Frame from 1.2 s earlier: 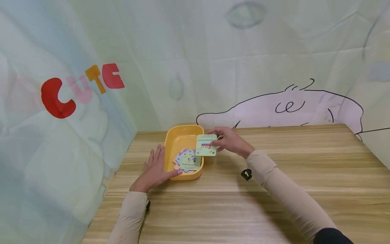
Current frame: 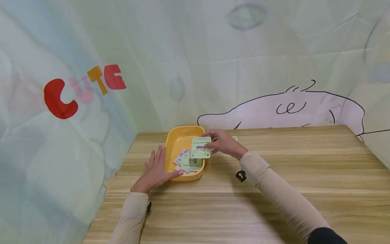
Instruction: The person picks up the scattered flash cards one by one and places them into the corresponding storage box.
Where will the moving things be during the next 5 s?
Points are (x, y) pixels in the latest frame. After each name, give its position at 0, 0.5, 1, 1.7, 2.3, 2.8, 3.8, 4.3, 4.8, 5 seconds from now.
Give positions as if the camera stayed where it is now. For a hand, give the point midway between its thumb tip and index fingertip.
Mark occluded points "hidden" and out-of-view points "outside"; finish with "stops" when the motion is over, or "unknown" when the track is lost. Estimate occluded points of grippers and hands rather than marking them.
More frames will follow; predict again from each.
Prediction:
green flash card with pink bus picture: (200, 148) (192, 160) stops
right hand: (195, 142) (198, 140) (200, 141) (210, 137) (219, 135) (222, 137) (223, 142) (225, 141) stops

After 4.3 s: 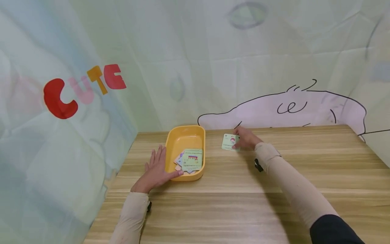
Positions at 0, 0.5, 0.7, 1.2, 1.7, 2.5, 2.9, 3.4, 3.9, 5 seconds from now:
green flash card with red-haired face picture: (231, 142) (231, 141) (231, 142) (231, 142) (229, 143) (222, 142) (214, 144) (200, 147) (196, 151) (193, 161)
right hand: (225, 140) (224, 139) (224, 138) (224, 138) (224, 138) (217, 137) (209, 138) (195, 142) (190, 146) (203, 141)

